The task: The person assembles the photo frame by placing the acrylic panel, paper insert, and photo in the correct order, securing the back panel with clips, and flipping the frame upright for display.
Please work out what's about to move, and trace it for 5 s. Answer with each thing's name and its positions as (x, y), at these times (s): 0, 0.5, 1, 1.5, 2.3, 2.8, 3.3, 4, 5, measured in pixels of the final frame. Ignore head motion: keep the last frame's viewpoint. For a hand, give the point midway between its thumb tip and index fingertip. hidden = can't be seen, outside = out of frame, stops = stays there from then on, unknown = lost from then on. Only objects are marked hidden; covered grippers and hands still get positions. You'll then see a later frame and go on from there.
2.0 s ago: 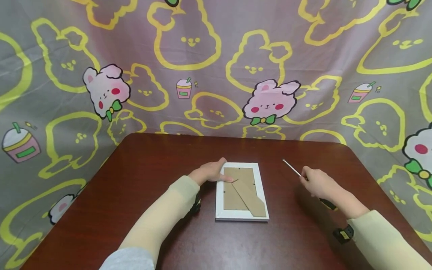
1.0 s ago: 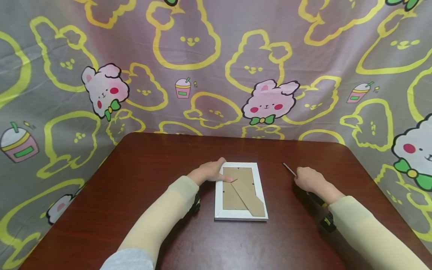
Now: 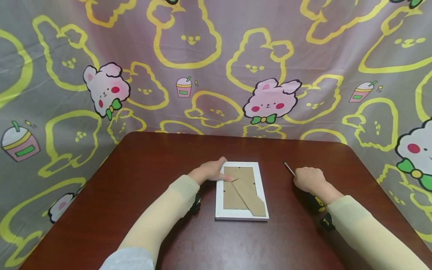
white photo frame: (241, 190) (241, 190) (241, 190) (241, 190) (241, 190) (241, 190) (242, 190) (243, 189) (240, 180)
left hand: (230, 170) (230, 170) (230, 170) (230, 170) (225, 165) (220, 183) (222, 188) (226, 189) (225, 175)
right hand: (299, 181) (298, 181) (298, 175) (285, 173) (264, 179) (260, 182) (256, 185) (258, 185) (256, 178)

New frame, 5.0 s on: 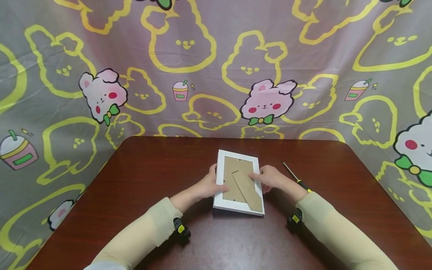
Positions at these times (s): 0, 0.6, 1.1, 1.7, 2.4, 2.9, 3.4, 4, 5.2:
white photo frame: (238, 181) (236, 174) (230, 174) (229, 177) (228, 181) (224, 183) (221, 180) (221, 179) (219, 162)
left hand: (223, 176) (221, 166) (219, 163) (222, 164) (224, 167) (224, 167) (223, 168) (222, 168) (209, 146)
right hand: (254, 179) (252, 174) (249, 168) (231, 144) (228, 153) (232, 159) (235, 160) (235, 160) (244, 150)

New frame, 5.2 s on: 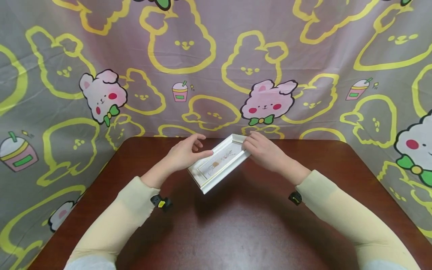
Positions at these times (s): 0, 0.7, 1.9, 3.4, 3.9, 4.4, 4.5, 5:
white photo frame: (219, 163) (223, 165) (225, 166) (237, 177) (239, 181) (239, 187) stops
left hand: (208, 147) (213, 159) (210, 163) (219, 181) (220, 186) (220, 195) (219, 196) (216, 200)
right hand: (244, 150) (249, 152) (256, 142) (249, 151) (248, 158) (246, 162) (246, 162) (244, 166)

